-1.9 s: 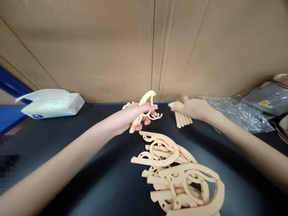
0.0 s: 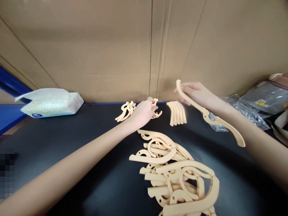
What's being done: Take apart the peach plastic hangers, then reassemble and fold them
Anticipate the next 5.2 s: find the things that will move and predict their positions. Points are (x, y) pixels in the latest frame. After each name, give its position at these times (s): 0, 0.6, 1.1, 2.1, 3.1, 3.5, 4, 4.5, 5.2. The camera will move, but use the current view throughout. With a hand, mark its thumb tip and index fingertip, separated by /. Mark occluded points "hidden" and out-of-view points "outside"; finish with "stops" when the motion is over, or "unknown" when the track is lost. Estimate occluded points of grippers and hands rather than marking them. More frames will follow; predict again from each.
peach folding hanger: (203, 111) (174, 98) (161, 99) (191, 110) (185, 112) stops
peach folding hanger: (162, 148) (162, 148) (162, 148) (162, 148) (162, 148) (162, 135) (188, 118) (204, 108) (158, 91)
peach hanger hook: (154, 104) hidden hidden (150, 111) (150, 111) (150, 111) (150, 111) (150, 111) hidden
peach hanger end piece: hidden hidden (150, 109) (121, 113) (122, 113) hidden hidden hidden hidden
peach hanger end piece: hidden hidden hidden hidden hidden hidden (149, 107) (123, 113) (122, 113)
left hand: (158, 107)/(157, 107) (157, 92)/(161, 109) (153, 98)/(154, 101) (124, 104)/(119, 111) (143, 137)/(145, 129) (150, 112)/(150, 112) (152, 88)/(151, 98) (130, 103)/(126, 105) (143, 98)/(144, 100)
right hand: (181, 88)/(177, 94) (188, 83)/(189, 78) (168, 99)/(168, 100) (196, 115)/(193, 113) (173, 132)/(168, 129) (154, 114)/(151, 114) (161, 94)/(162, 99) (179, 92)/(177, 94) (182, 93)/(185, 87)

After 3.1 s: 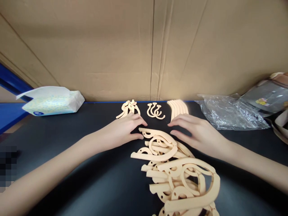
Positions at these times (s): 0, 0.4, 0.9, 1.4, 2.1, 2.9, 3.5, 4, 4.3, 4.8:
peach folding hanger: (163, 146) (163, 132) (189, 116) (205, 107) (160, 89) (152, 106) (150, 105) (143, 114) (161, 120) (168, 98)
peach hanger arm piece: hidden hidden hidden hidden hidden hidden (191, 104) (187, 111) (187, 112) (188, 114)
peach hanger hook: hidden hidden hidden hidden hidden hidden hidden hidden (150, 121) (162, 121)
peach hanger end piece: hidden hidden (151, 105) (124, 111) (123, 111) (123, 110) (123, 110) (123, 110) hidden hidden
left hand: (144, 135)/(146, 128) (151, 110)/(151, 110) (154, 86)/(153, 96) (131, 101)/(127, 104) (144, 96)/(145, 98) (161, 111)/(165, 115) (162, 110)/(159, 113) (152, 93)/(152, 111) (160, 102)/(157, 111) (160, 102)/(153, 117)
right hand: (174, 130)/(170, 127) (156, 112)/(153, 112) (162, 92)/(163, 97) (180, 90)/(178, 92) (183, 92)/(186, 85) (170, 105)/(166, 100) (187, 96)/(189, 101) (183, 100)/(184, 103) (161, 106)/(161, 115) (177, 100)/(171, 101)

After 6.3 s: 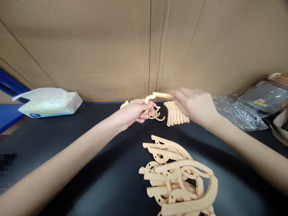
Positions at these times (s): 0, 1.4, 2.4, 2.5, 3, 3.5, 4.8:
peach folding hanger: (160, 95) (190, 110) (186, 113) hidden hidden hidden hidden
peach folding hanger: (195, 185) (195, 185) (203, 160) (199, 152) (188, 100) (209, 112) (152, 103)
peach hanger end piece: (148, 101) (123, 106) (109, 113) (109, 113) (109, 113) (109, 113) hidden
peach hanger end piece: hidden hidden hidden hidden (156, 109) (152, 95) hidden
left hand: (155, 105)/(155, 109) (138, 113)/(130, 99) (163, 135)/(161, 134) (169, 127)/(167, 131) (164, 92)/(161, 100) (152, 95)/(151, 104) (161, 114)/(161, 109)
right hand: (178, 97)/(174, 98) (195, 115)/(189, 113) (188, 138)/(188, 140) (187, 126)/(187, 127) (180, 95)/(177, 91) (174, 93)/(181, 101) (169, 104)/(167, 101)

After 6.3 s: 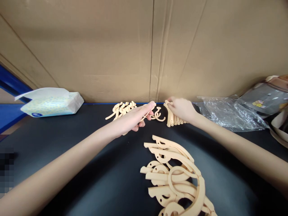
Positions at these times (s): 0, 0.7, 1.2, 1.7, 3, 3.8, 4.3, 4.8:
peach folding hanger: (148, 112) (147, 113) (147, 112) (147, 112) (157, 90) (168, 100) (163, 102) (204, 122)
peach hanger arm piece: (170, 108) (192, 110) (188, 107) (171, 107) hidden hidden hidden hidden
peach hanger hook: hidden hidden hidden hidden hidden (147, 110) (149, 118) (152, 112)
left hand: (156, 105)/(153, 116) (155, 104)/(154, 115) (155, 101)/(154, 115) (156, 102)/(153, 115) (146, 88)/(146, 103) (148, 100)/(147, 111) (153, 102)/(150, 117) (151, 108)/(150, 116)
right hand: (168, 103)/(168, 103) (188, 102)/(188, 102) (185, 102)/(185, 101) (172, 104)/(172, 103) (166, 93)/(165, 93) (168, 108)/(159, 101) (172, 103)/(161, 99) (171, 96)/(169, 103)

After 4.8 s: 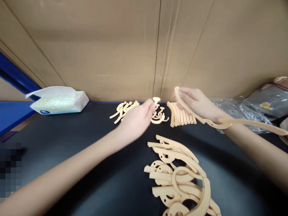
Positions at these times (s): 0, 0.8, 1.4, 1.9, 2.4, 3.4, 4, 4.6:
peach folding hanger: (209, 122) (173, 104) (159, 103) (191, 103) (184, 104) hidden hidden hidden
peach folding hanger: (192, 179) (192, 179) (192, 179) (192, 179) (192, 179) (192, 179) (189, 170) (215, 150)
peach hanger hook: (157, 112) (153, 111) hidden hidden (150, 112) (150, 112) (150, 112) hidden
peach hanger end piece: hidden hidden (150, 118) (157, 107) (121, 112) hidden hidden hidden
left hand: (155, 107)/(154, 115) (157, 98)/(155, 108) (154, 105)/(153, 108) (158, 105)/(158, 114) (130, 105)/(126, 103) (177, 123)/(174, 120) (170, 149)/(162, 142) (168, 109)/(167, 125)
right hand: (176, 95)/(174, 103) (192, 87)/(196, 86) (171, 108)/(170, 109) (178, 97)/(173, 103) (188, 113)/(182, 112) (185, 121)/(177, 117) (178, 149)/(183, 152) (181, 117)/(179, 121)

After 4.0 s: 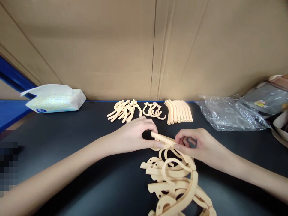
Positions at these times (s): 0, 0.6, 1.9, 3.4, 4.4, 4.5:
peach folding hanger: (184, 165) (207, 146) (153, 93) (165, 102) (172, 86) (173, 86)
peach hanger arm piece: hidden hidden (170, 96) (177, 104) hidden hidden
left hand: (166, 145)/(158, 139) (163, 106)/(162, 122) (158, 104)/(157, 104) (169, 111)/(174, 105) (158, 88)/(157, 96) (159, 89)/(158, 98)
right hand: (173, 146)/(178, 149) (177, 114)/(175, 118) (177, 105)/(175, 99) (178, 105)/(177, 102) (180, 87)/(176, 87) (181, 88)/(177, 87)

